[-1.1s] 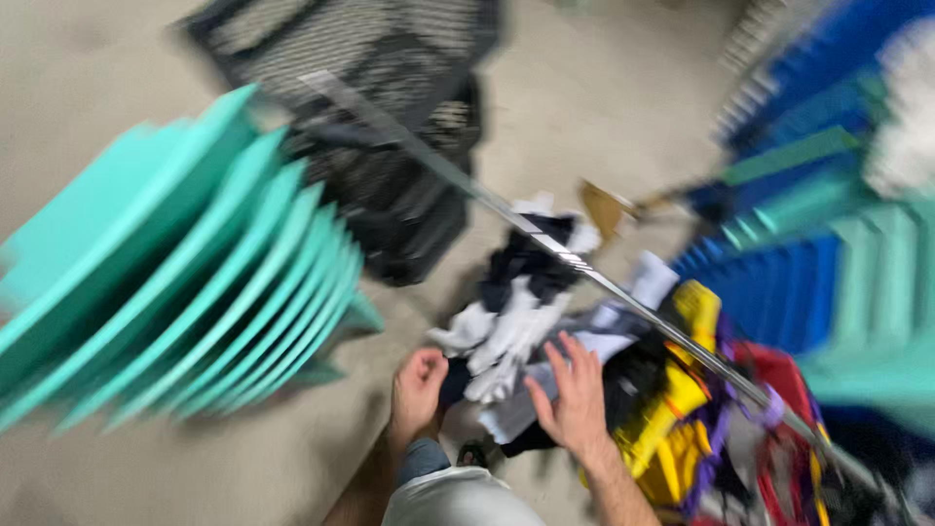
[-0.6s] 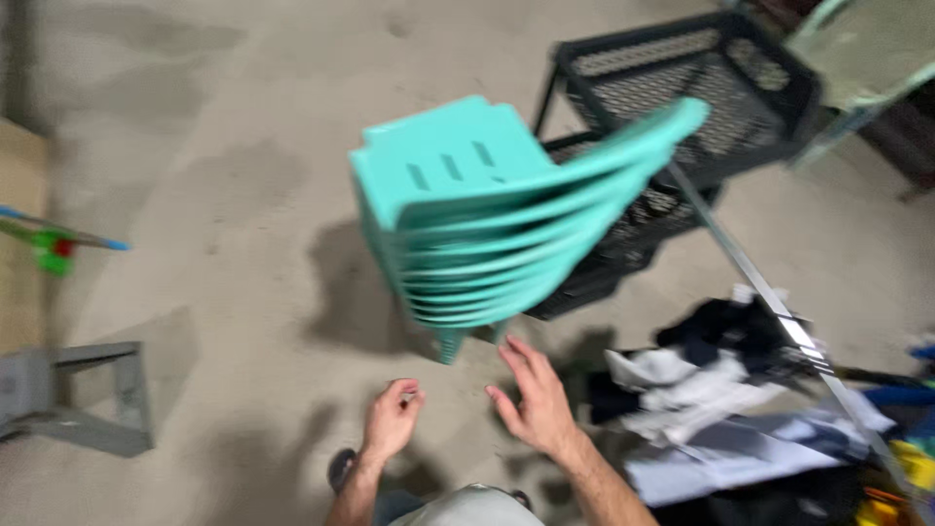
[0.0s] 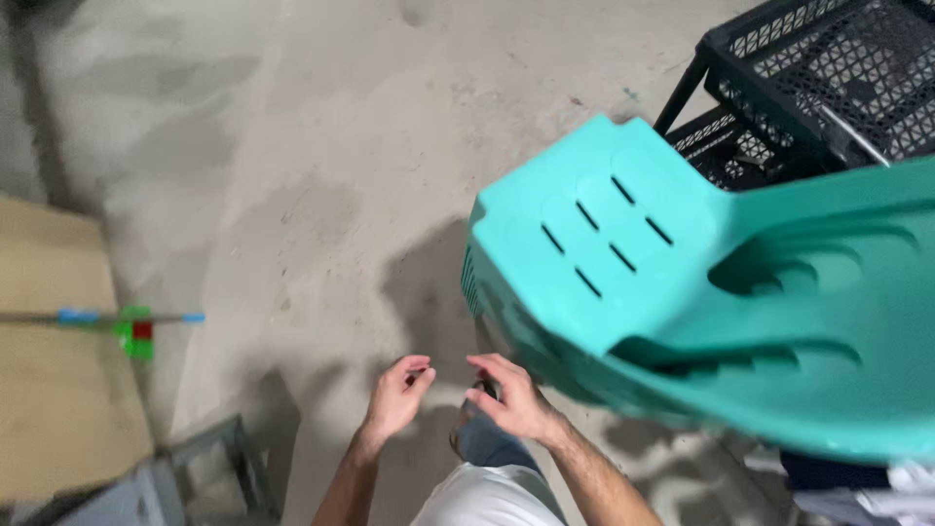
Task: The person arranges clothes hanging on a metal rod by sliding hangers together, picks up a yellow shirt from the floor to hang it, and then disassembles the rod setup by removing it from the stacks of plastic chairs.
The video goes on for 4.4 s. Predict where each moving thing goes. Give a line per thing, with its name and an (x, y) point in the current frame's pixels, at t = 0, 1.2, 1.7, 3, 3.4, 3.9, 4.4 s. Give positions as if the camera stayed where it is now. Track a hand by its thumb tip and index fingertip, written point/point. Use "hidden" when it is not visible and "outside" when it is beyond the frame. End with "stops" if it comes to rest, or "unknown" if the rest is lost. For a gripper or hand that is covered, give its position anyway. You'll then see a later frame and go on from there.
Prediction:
stack of turquoise plastic chairs: (687, 285) (645, 351) (659, 346) (614, 322) (594, 318) (525, 309) (499, 222)
left hand: (428, 373)/(423, 360) (528, 225)/(558, 236) (555, 248)/(565, 260) (550, 231)/(554, 240) (561, 227)/(562, 235) (553, 219)/(546, 227) (583, 197)/(571, 197)
right hand: (468, 398)/(465, 361) (427, 343)/(443, 343) (463, 359)/(488, 366) (473, 288)/(492, 305) (469, 270)/(490, 289) (456, 240)/(465, 260) (500, 193)/(501, 213)

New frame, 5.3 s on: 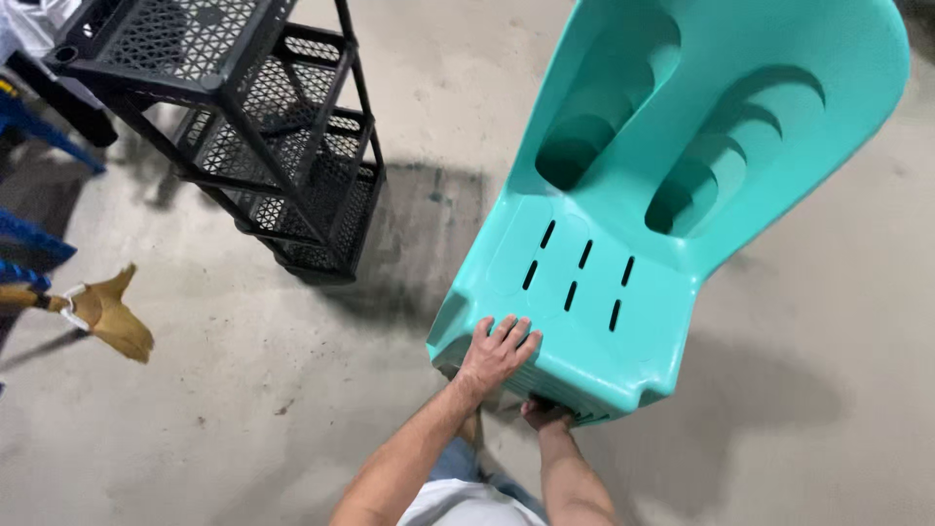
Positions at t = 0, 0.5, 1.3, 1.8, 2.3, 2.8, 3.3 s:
stack of turquoise plastic chairs: (606, 226) (591, 488) outside outside outside outside hidden
left hand: (520, 345)/(535, 328) outside outside outside outside outside outside
right hand: (573, 394)/(555, 380) outside outside outside outside outside outside

